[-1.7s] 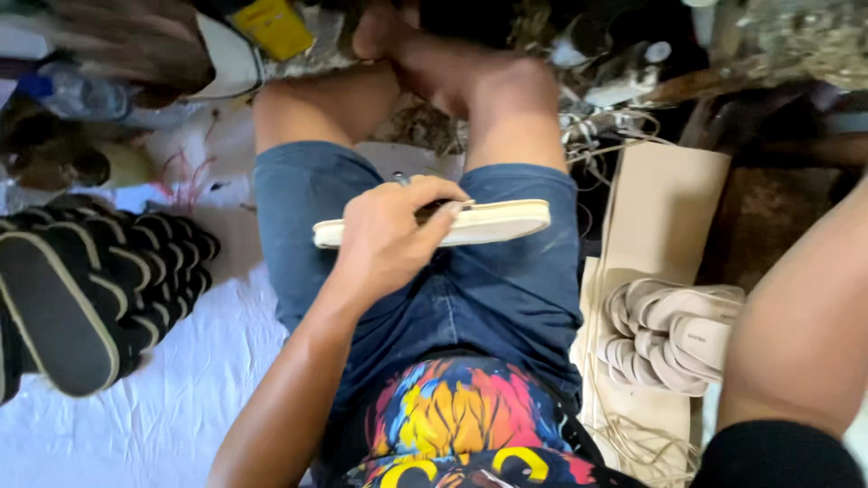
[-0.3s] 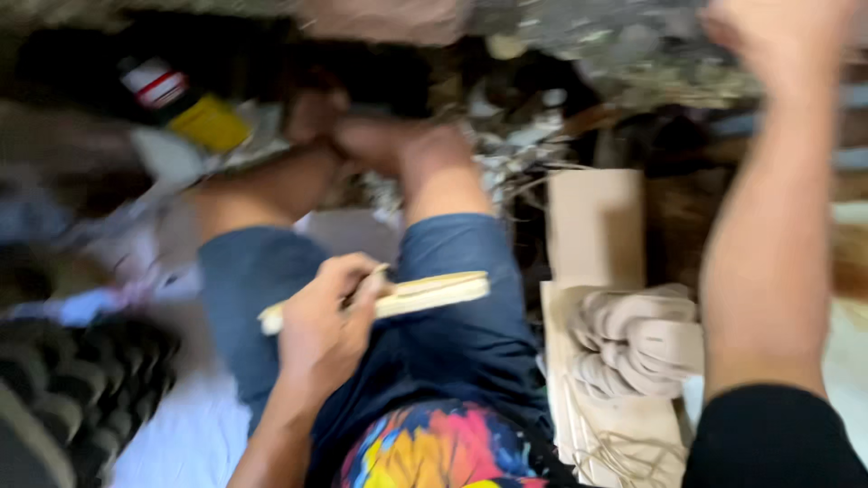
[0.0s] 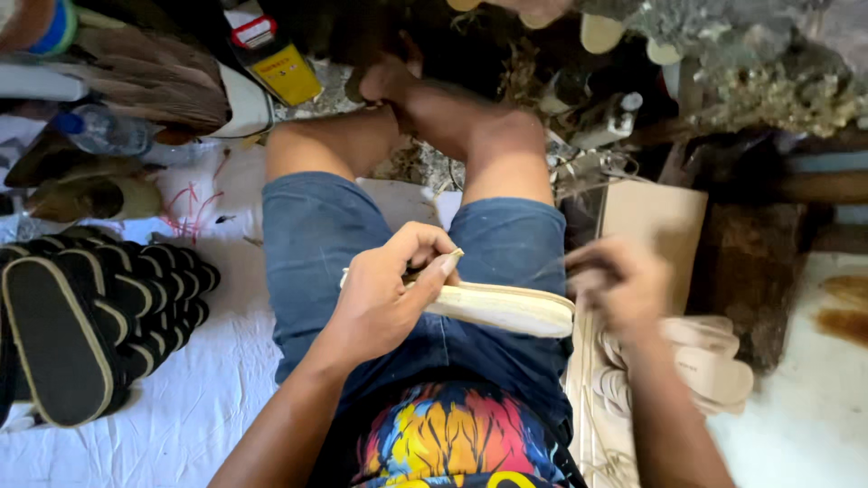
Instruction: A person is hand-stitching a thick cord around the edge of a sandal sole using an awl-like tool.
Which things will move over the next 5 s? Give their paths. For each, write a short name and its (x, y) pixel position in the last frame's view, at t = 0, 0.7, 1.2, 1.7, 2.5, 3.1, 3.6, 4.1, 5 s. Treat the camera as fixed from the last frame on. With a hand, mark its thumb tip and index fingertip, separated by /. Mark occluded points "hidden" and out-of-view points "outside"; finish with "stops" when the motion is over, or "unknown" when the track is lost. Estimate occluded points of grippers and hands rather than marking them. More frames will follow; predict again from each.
cream sandal sole with cord edging: (461, 301) (463, 335) (463, 334) (465, 331) (443, 239) (441, 236) (440, 245) (442, 244) (463, 236)
thin blue-handled awl: hidden hidden hidden hidden outside (686, 78) (642, 256) (597, 244) outside
scissors with orange and black handles: (586, 271) (489, 271) (487, 274) (518, 258) outside stops
left hand: (447, 259)/(452, 255) (450, 276)/(455, 267) (448, 276)/(456, 264) (449, 276)/(454, 272) (455, 217)/(461, 200) (453, 230)/(469, 229) (466, 241)/(469, 234) (471, 241)/(470, 232) (450, 199)/(459, 202)
right hand: (615, 255)/(601, 243) (531, 381)/(519, 332) (536, 328)/(514, 316) (539, 280)/(521, 288) outside (680, 111)/(698, 77) (592, 274)/(596, 265) (591, 245)/(583, 237) outside

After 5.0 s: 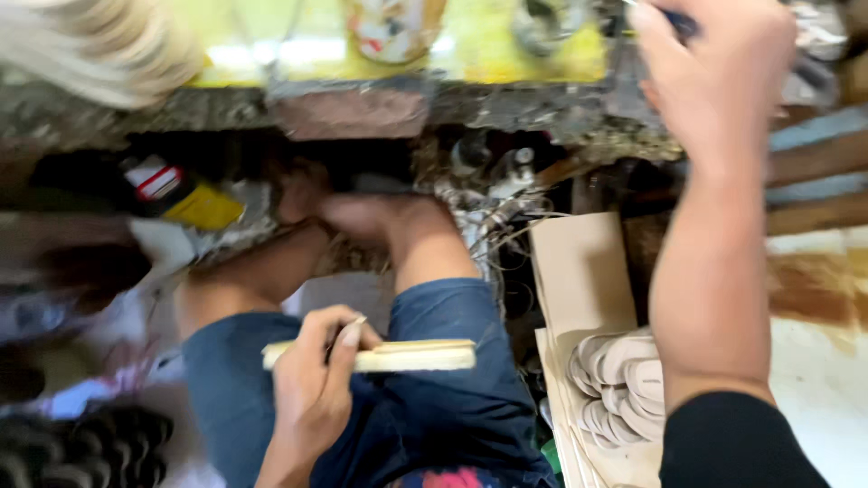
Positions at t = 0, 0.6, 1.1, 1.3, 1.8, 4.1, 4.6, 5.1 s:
cream sandal sole with cord edging: (372, 357) (403, 407) (403, 408) (404, 404) (393, 401) (359, 477) outside outside
thin blue-handled awl: (667, 16) (434, 330) (431, 329) (432, 329) (420, 323) hidden (415, 389) (392, 422)
left hand: (348, 328)/(361, 324) (365, 352)/(379, 348) (365, 353)/(379, 351) (366, 351)/(380, 349) (355, 353)/(369, 350) (306, 460)/(325, 445) (317, 466)/(335, 460) (323, 465)/(340, 455)
right hand: (639, 32)/(635, 38) (440, 332)/(435, 322) (439, 331)/(434, 324) (438, 330)/(434, 324) (426, 325)/(422, 320) unknown

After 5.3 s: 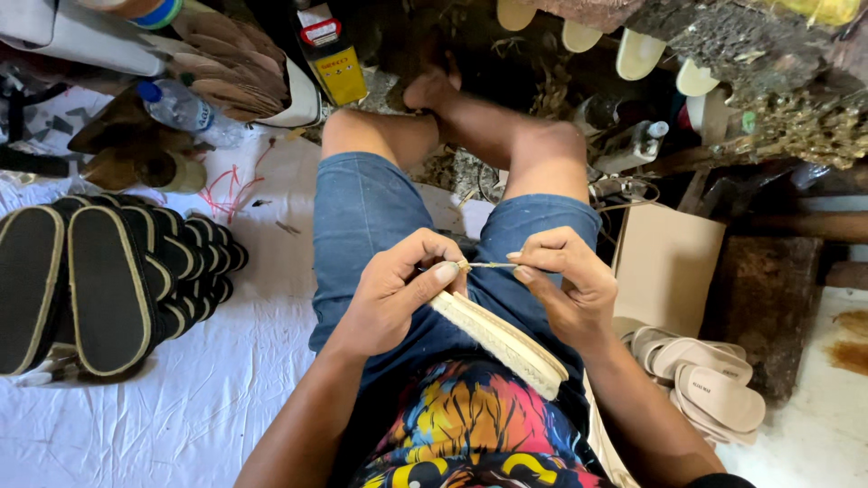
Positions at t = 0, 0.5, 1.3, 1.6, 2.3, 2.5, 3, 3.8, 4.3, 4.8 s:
cream sandal sole with cord edging: (484, 332) (483, 335) (484, 337) (485, 333) (486, 249) (492, 238) (498, 242) (485, 238) stops
left hand: (452, 263)/(466, 266) (456, 266)/(466, 268) (455, 265)/(467, 268) (457, 264)/(467, 269) (496, 233)/(504, 227) (508, 221)/(512, 215) (522, 234)/(526, 231) (509, 232)/(507, 230) stops
right hand: (518, 262)/(510, 253) (519, 264)/(520, 255) (522, 262)/(524, 255) (534, 261)/(537, 255) outside (785, 30)/(799, 29) (535, 247)/(540, 230) (528, 248)/(532, 230) stops

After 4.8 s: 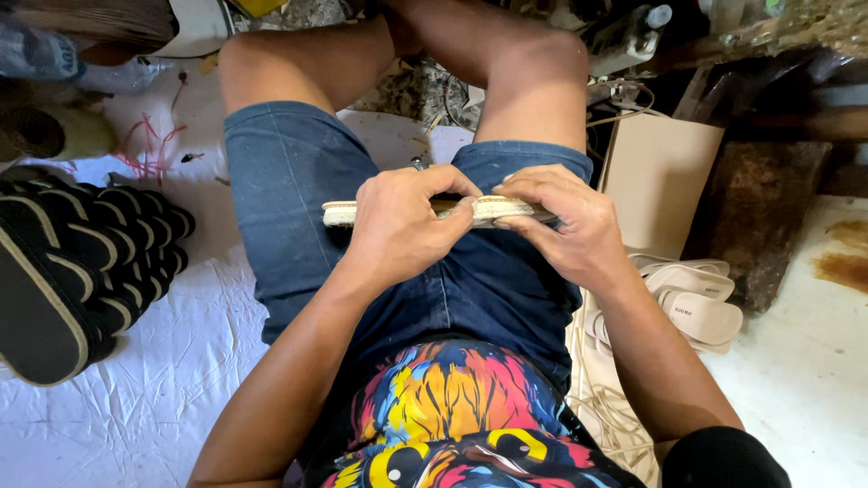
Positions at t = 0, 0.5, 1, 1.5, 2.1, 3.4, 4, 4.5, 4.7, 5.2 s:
cream sandal sole with cord edging: (445, 210) (445, 211) (445, 215) (447, 215) (445, 207) (445, 205) (446, 202) (447, 203) (447, 201) (485, 230)
left hand: (475, 199)/(478, 193) (460, 205)/(482, 198) (449, 207)/(483, 191) (451, 235)/(481, 195) (459, 216)/(465, 183) (453, 199)/(454, 178) (452, 206)/(462, 171) (473, 209)/(481, 184) (476, 208)/(486, 163) (495, 238)/(510, 194)
right hand: (495, 216)/(501, 194) (496, 216)/(502, 194) (496, 216)/(501, 193) (497, 216)/(503, 191) (488, 214)/(488, 183) (485, 200)/(481, 167) (489, 202)/(491, 159) (495, 205)/(503, 171) (497, 207)/(504, 170) (546, 215)/(562, 175)

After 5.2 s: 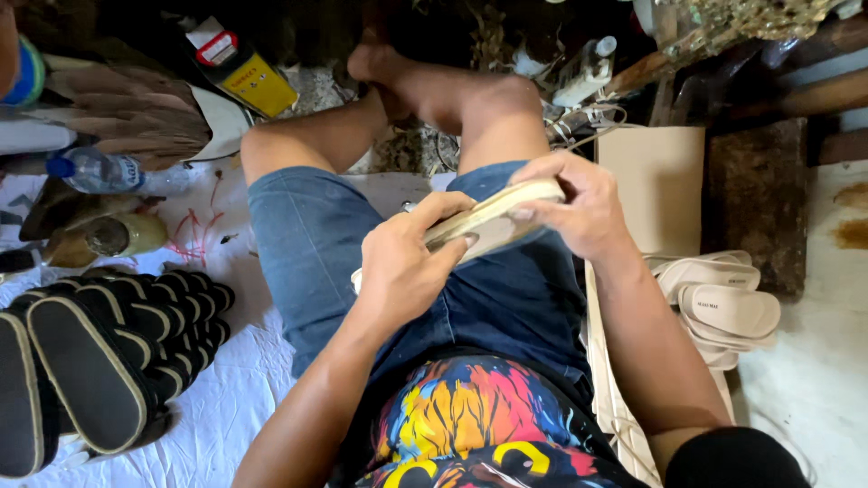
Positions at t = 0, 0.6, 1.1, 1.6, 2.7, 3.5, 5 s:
cream sandal sole with cord edging: (461, 235) (455, 219) (443, 226) (468, 264) (473, 233) (402, 229) (393, 255)
left hand: (468, 238)/(474, 199) (440, 225)/(435, 184) (428, 242)/(384, 160) (482, 258)/(491, 250) (463, 242)/(463, 200) (365, 211)/(338, 136) (339, 263)/(317, 212)
right hand: (512, 213)/(519, 178) (466, 205)/(479, 150) (467, 215)/(481, 167) (520, 242)/(508, 236) (520, 207)/(532, 169) (436, 226)/(437, 201) (490, 227)/(482, 186)

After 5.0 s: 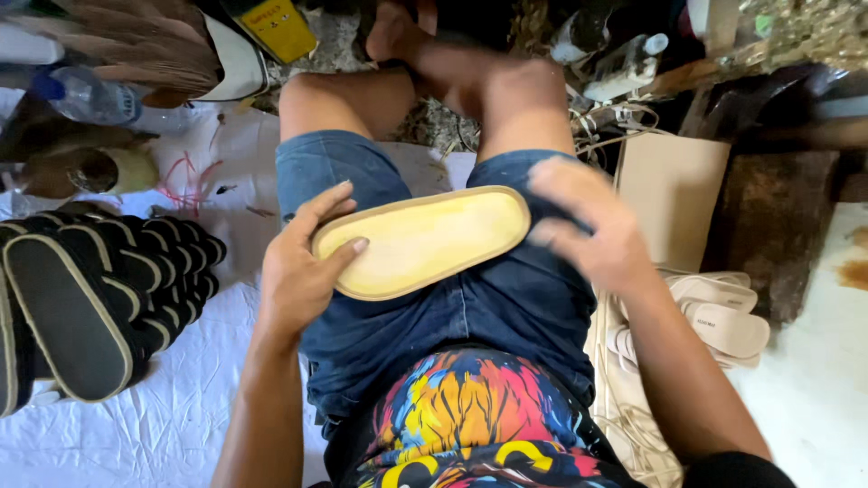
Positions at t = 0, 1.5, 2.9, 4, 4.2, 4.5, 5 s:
cream sandal sole with cord edging: (420, 243) (450, 234) (528, 241) (546, 164) (536, 167) (522, 144) (448, 154)
dark-handled cobbler's hammer: hidden hidden (694, 185) (650, 176) (629, 250) (612, 324) (603, 261)
left hand: (363, 244)/(345, 186) (416, 227)/(409, 219) (485, 244)/(488, 233) (520, 191)/(504, 174) (498, 192)/(486, 178) (503, 196)/(488, 178) (480, 198)/(448, 169)
right hand: (533, 230)/(532, 186) outside (666, 200)/(678, 184) (628, 184)/(625, 203) (606, 265)/(622, 269) (568, 310)/(553, 283) (580, 244)/(586, 258)

